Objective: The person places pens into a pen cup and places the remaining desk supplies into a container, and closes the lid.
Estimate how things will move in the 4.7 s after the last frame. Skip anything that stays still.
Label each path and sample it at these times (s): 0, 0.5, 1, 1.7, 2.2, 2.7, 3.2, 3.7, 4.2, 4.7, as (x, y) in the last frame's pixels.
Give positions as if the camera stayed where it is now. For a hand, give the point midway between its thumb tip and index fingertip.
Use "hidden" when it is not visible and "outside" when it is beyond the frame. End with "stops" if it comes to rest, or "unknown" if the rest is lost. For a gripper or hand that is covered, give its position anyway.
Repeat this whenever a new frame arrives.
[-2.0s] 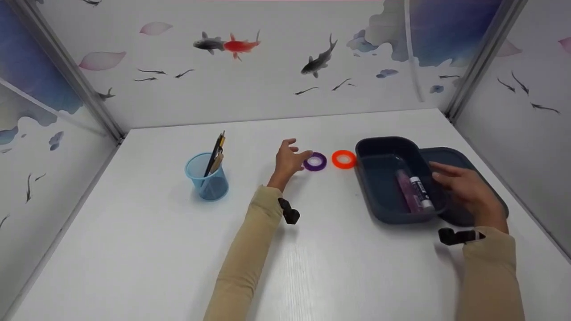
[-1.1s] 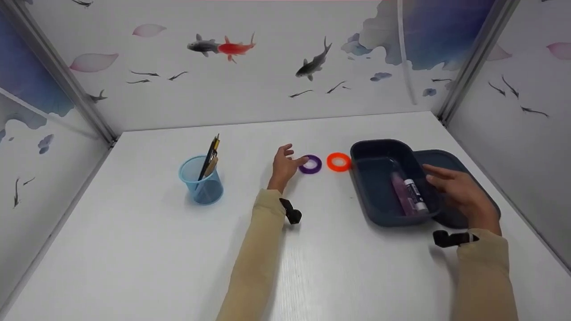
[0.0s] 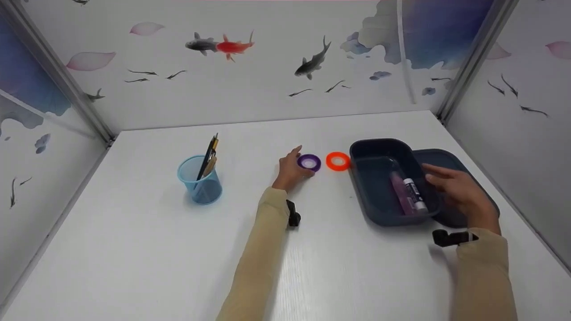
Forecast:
purple tape roll: (309, 162) (309, 163) (309, 162) (313, 160) (322, 159) (339, 162) (363, 170) (383, 183) (387, 191) (383, 206)
left hand: (311, 161) (311, 161) (312, 162) (318, 162) (327, 161) (344, 164) (368, 172) (387, 184) (392, 192) (393, 188)

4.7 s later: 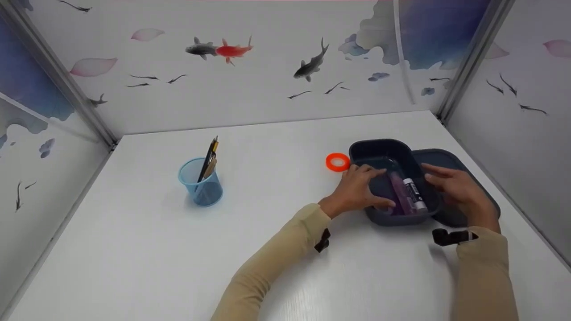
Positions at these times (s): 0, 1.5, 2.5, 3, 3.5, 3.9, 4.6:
left hand: (392, 188) (341, 153) (342, 149) (338, 156) stops

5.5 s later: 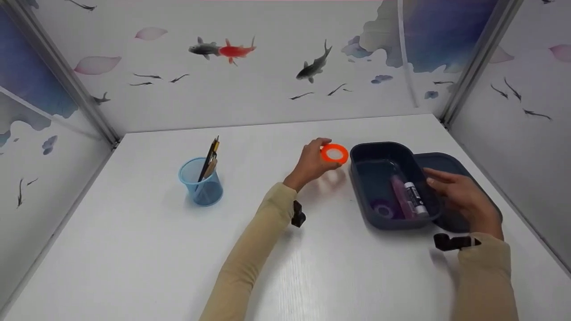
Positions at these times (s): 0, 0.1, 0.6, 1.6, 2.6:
orange tape roll: (335, 153) (336, 154) (350, 159) (380, 171) (374, 187)
left hand: (339, 154) (341, 154) (356, 163) (384, 180) (357, 163)

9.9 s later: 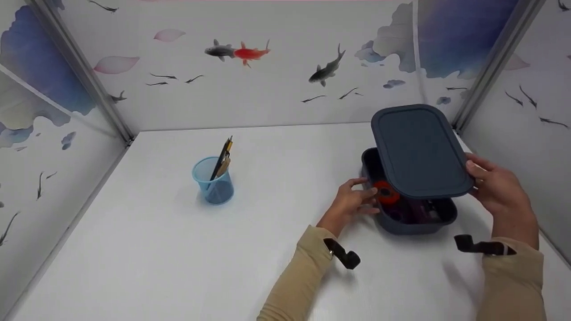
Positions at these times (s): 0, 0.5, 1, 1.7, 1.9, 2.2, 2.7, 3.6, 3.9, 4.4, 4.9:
dark blue container lid: (420, 151) (418, 163) (414, 170) (412, 174) (412, 175) (412, 178) (411, 182) stops
right hand: (465, 160) (461, 168) (456, 172) (448, 174) (450, 175) (450, 178) (449, 182) (445, 190) (444, 188) stops

